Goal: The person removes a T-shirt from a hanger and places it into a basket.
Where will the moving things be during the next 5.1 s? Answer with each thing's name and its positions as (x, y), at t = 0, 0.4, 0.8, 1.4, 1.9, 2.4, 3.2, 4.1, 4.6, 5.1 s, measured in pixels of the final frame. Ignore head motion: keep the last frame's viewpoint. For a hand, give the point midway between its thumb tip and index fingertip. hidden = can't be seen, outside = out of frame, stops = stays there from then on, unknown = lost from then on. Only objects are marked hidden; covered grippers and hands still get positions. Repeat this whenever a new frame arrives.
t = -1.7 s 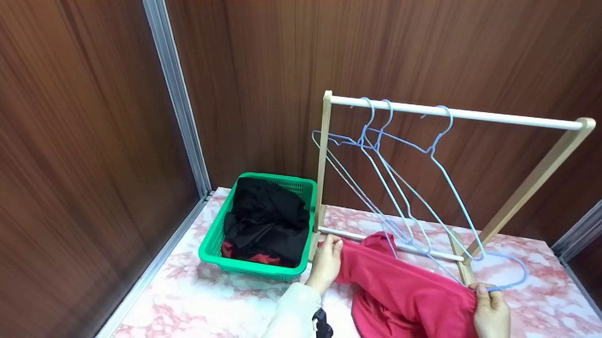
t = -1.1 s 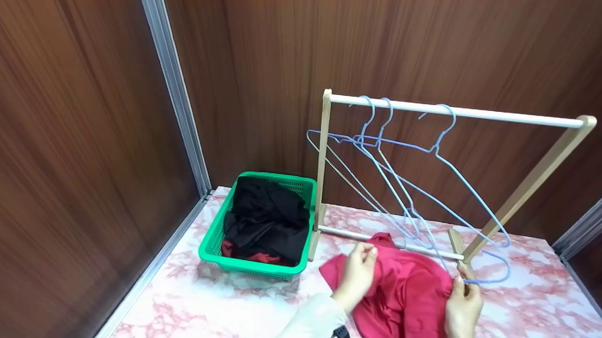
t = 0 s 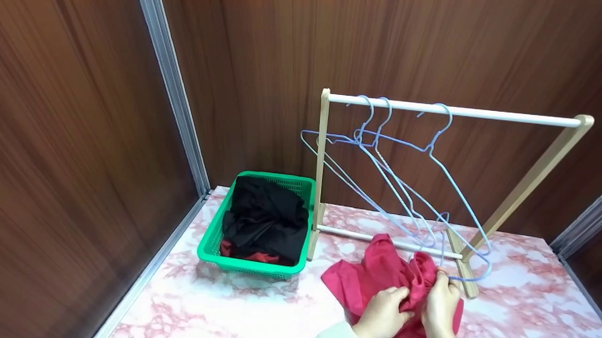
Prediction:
red T-shirt: (388, 284) (388, 283) (392, 288) (389, 290) (388, 290) (388, 292) (391, 290) (392, 297) (353, 267) (312, 236)
blue wire hanger: (441, 272) (436, 266) (439, 264) (435, 264) (434, 258) (435, 251) (452, 244) (438, 253) (443, 271) (451, 280)
left hand: (418, 304) (410, 299) (397, 293) (379, 300) (380, 309) (387, 321) (384, 302) (376, 305) unknown
right hand: (444, 264) (434, 256) (446, 262) (443, 260) (440, 253) (444, 245) (463, 219) (448, 239) (454, 254) (465, 263)

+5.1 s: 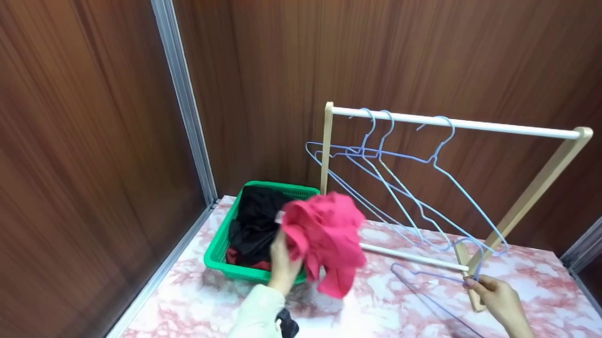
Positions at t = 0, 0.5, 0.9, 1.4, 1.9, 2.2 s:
red T-shirt: (316, 245) (274, 212) (272, 226) (265, 234) stops
blue wire hanger: (456, 292) (473, 298) (483, 294) (525, 252) (526, 206) (524, 190)
right hand: (470, 275) (491, 279) (511, 278) (540, 236) (547, 196) (551, 174)

